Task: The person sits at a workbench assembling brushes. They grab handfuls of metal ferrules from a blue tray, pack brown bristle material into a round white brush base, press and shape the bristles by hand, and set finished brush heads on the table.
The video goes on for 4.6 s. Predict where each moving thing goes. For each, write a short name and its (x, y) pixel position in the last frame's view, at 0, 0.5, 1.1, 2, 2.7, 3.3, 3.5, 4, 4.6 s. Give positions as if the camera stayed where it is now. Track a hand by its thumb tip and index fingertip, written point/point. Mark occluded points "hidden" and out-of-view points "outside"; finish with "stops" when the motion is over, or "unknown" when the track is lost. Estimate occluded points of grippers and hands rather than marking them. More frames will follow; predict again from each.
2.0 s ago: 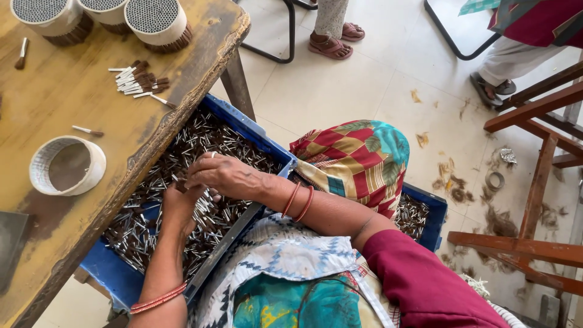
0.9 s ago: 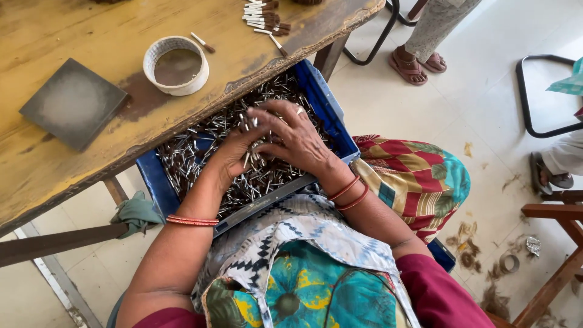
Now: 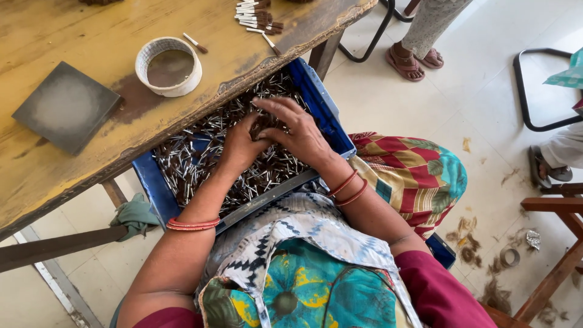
bunch of small white-stemmed brown brushes: (261, 127) (251, 139) (250, 130) (246, 129) (254, 131) (246, 129) (256, 129) (253, 128) (252, 138)
left hand: (270, 137)/(263, 124) (256, 123)/(261, 115) (260, 129)/(257, 126) (242, 113)/(247, 113) (272, 135)/(269, 125) (251, 114)/(257, 114) (264, 134)/(260, 123) (267, 138)/(263, 131) (263, 130)/(263, 120)
right hand: (263, 132)/(258, 110) (252, 157)/(247, 124) (270, 138)/(256, 130) (255, 159)/(239, 140) (256, 149)/(252, 103) (267, 134)/(259, 120) (262, 138)/(254, 120) (263, 142)/(257, 134) (255, 154)/(245, 112)

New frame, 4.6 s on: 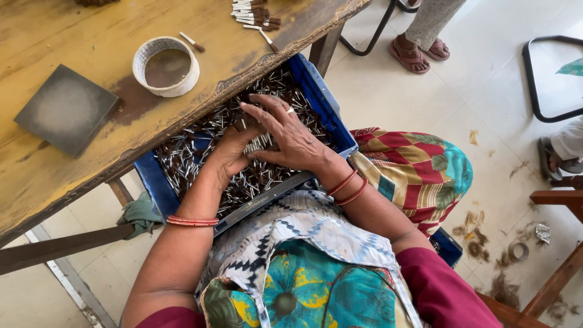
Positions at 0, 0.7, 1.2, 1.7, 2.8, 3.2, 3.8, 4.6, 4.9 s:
bunch of small white-stemmed brown brushes: (252, 136) (245, 127) (243, 124) (258, 127) (247, 128) (250, 136) (257, 127) (259, 127) (251, 123)
left hand: (264, 128)/(264, 117) (256, 116)/(256, 111) (261, 125)/(259, 116) (271, 135)/(269, 125) (257, 119)/(257, 110) (269, 143)/(272, 123) (274, 135)/(263, 105) (281, 139)/(266, 105) (264, 122)/(263, 112)
right hand: (255, 152)/(244, 110) (264, 130)/(260, 121) (260, 136)/(259, 126) (260, 129)/(259, 103) (267, 127)/(264, 118) (253, 163)/(240, 114) (266, 124)/(263, 112) (270, 118)/(270, 110) (275, 115)/(275, 109)

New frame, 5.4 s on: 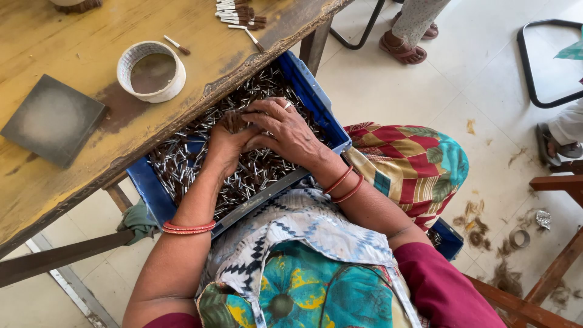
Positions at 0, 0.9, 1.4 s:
bunch of small white-stemmed brown brushes: (237, 125) (258, 131) (256, 129)
left hand: (258, 128)/(256, 116) (275, 142)/(258, 93) (276, 143)/(261, 97)
right hand: (252, 144)/(245, 117) (257, 123)/(254, 117) (262, 117)/(259, 111)

